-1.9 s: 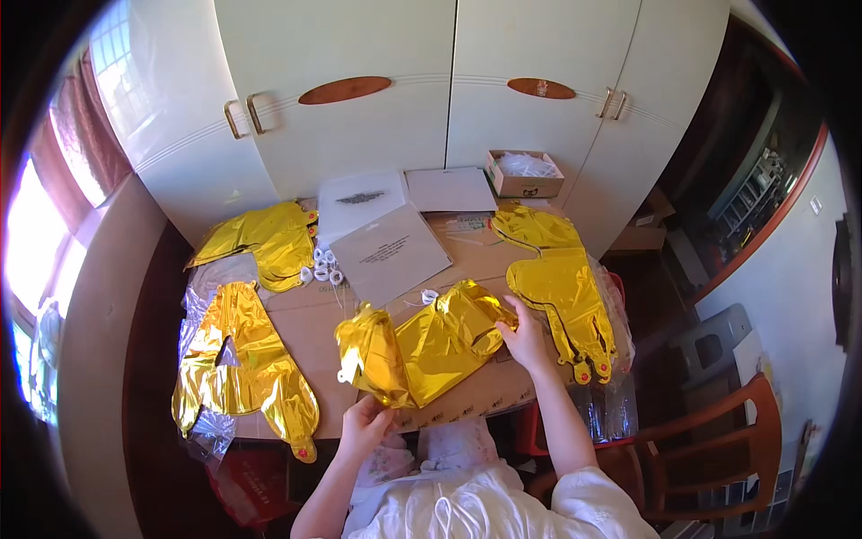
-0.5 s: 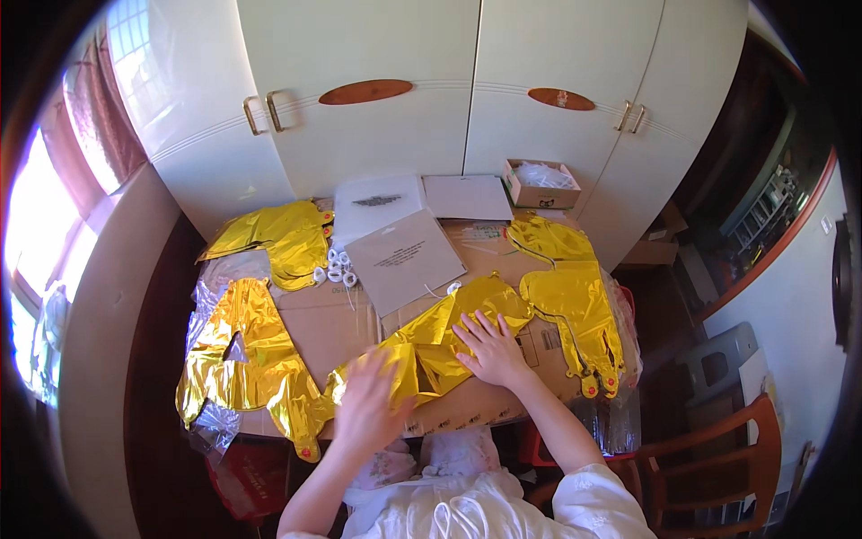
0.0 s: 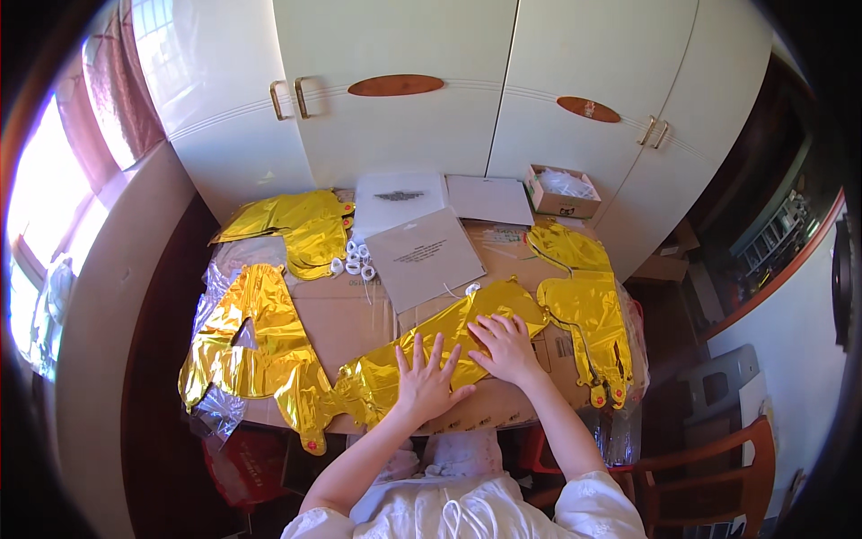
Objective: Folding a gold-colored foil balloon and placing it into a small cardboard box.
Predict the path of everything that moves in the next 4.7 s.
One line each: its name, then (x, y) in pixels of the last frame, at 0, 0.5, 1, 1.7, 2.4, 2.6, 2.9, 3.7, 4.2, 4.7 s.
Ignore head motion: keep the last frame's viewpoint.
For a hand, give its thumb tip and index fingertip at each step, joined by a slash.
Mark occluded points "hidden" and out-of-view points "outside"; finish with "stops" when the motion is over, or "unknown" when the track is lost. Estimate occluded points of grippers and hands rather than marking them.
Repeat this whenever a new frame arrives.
right hand: (472, 353)/(473, 325) (448, 352)/(439, 332) (451, 349)/(443, 334) (420, 364)/(421, 326) (497, 304)/(495, 281) (494, 315)/(495, 290) (495, 313)/(498, 286) (477, 333)/(478, 308) (478, 326)/(477, 298) (475, 319)/(472, 294)

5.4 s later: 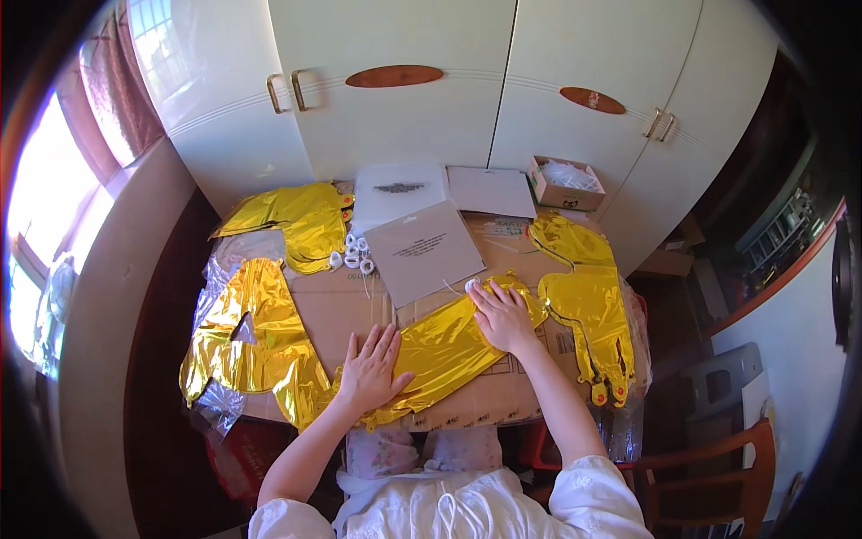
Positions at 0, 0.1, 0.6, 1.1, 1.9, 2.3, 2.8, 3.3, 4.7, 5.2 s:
left hand: (412, 375)/(393, 331) (411, 384)/(388, 334) (406, 400)/(403, 353) (406, 402)/(419, 372) (374, 369)/(357, 354) (370, 353)/(369, 353) (373, 359)/(356, 359) (370, 355)/(369, 340) unknown

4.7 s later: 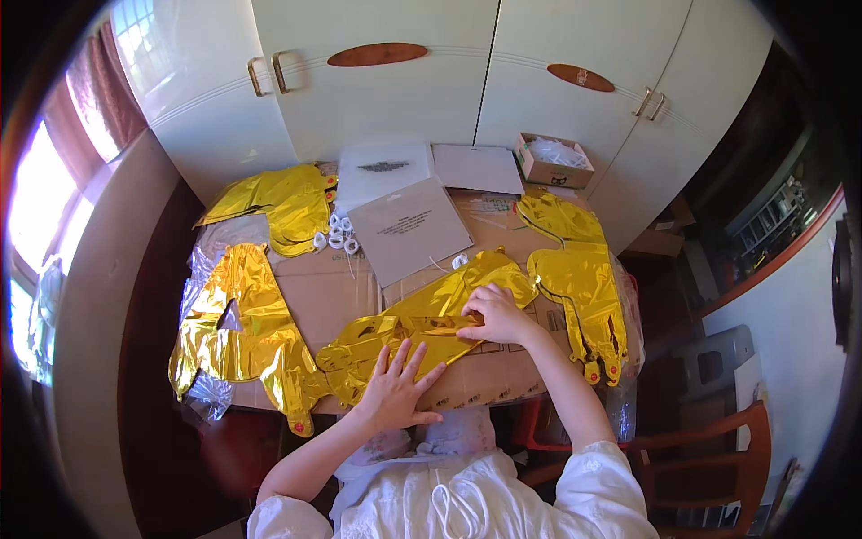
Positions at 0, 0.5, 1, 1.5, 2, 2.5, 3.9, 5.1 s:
right hand: (461, 330)/(466, 314) (467, 326)/(475, 319) (462, 387)/(451, 365) (482, 366)/(469, 351) (510, 339)/(497, 326) (523, 312)/(512, 307) (507, 314)/(513, 309) (477, 377)/(468, 355)

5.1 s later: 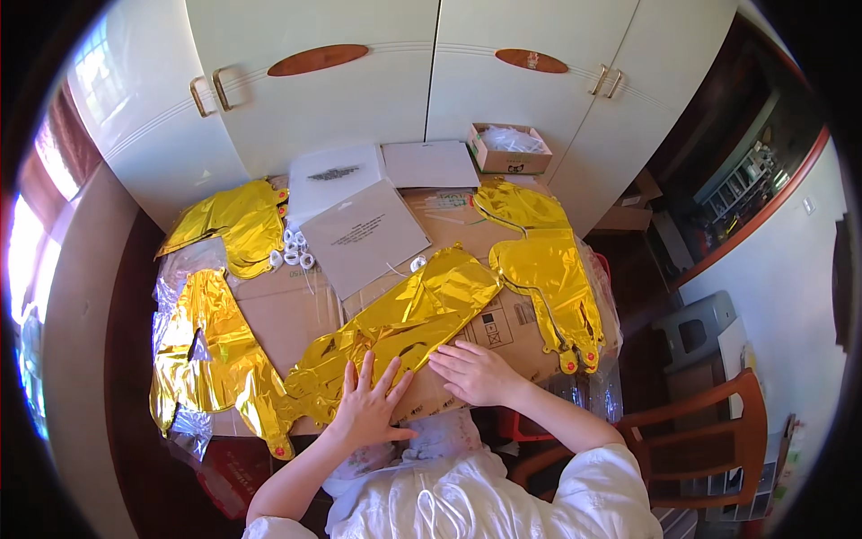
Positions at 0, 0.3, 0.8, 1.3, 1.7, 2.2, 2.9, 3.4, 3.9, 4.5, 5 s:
right hand: (449, 380)/(437, 359) (457, 368)/(444, 347) (482, 336)/(470, 321) (480, 334)/(469, 319) (476, 341)/(461, 325) (477, 342)/(463, 325) (479, 338)/(464, 324) (477, 338)/(466, 321) (404, 394)/(386, 382) (398, 391)/(379, 384) (397, 391)/(379, 382)

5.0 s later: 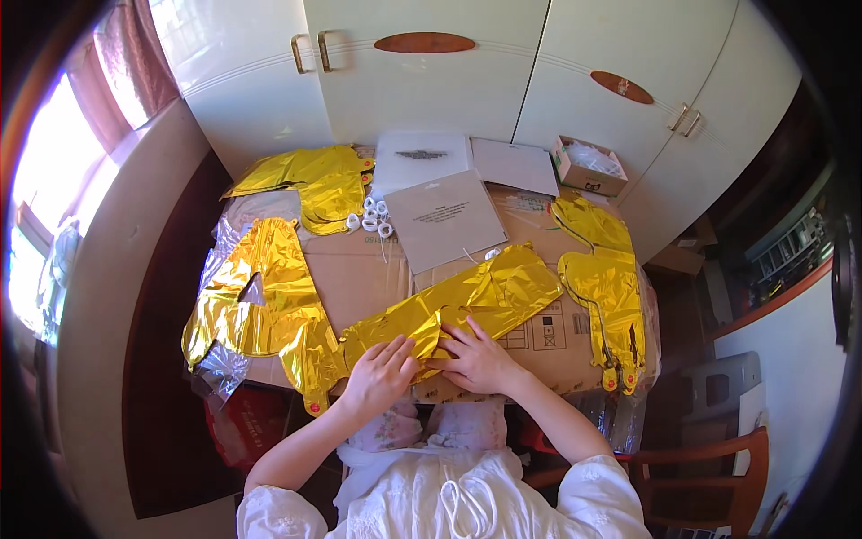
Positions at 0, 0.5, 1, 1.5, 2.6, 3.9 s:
left hand: (409, 371)/(408, 362) (385, 345)/(376, 327) (386, 332)/(371, 309) (442, 312)/(432, 300) (425, 356)/(436, 329) (386, 354)/(378, 332)
right hand: (446, 373)/(431, 361) (444, 357)/(436, 338) (440, 349)/(430, 334) (448, 338)/(454, 311) (460, 321)/(457, 308) (462, 348)/(457, 330)

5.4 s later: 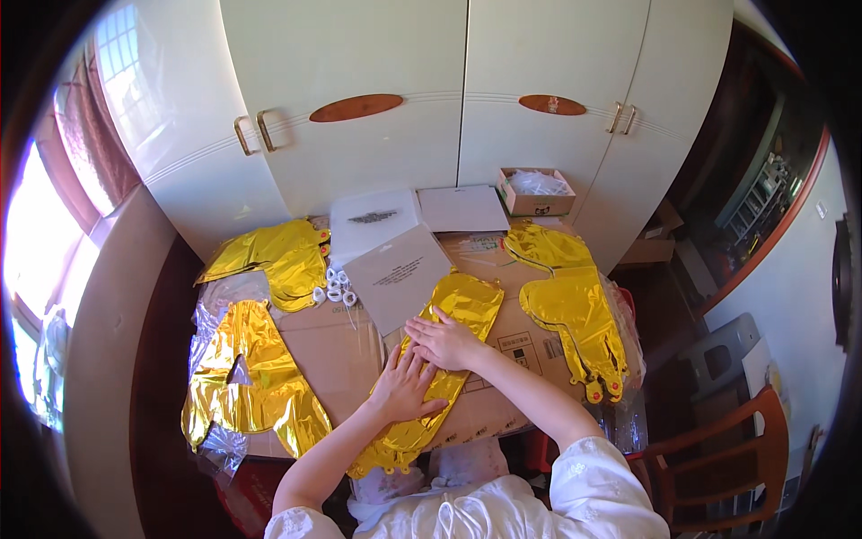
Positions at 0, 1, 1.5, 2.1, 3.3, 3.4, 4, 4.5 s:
long gold foil balloon: (431, 371) (429, 373) (432, 372) (431, 372) (430, 369) (429, 369) (443, 358) (454, 357)
right hand: (416, 350)/(408, 327) (443, 317)/(437, 297) (444, 315)/(428, 306) (443, 314)/(430, 298) (481, 315)/(500, 302) (478, 314)/(494, 305) (479, 307)/(490, 308) (488, 305)/(494, 299)

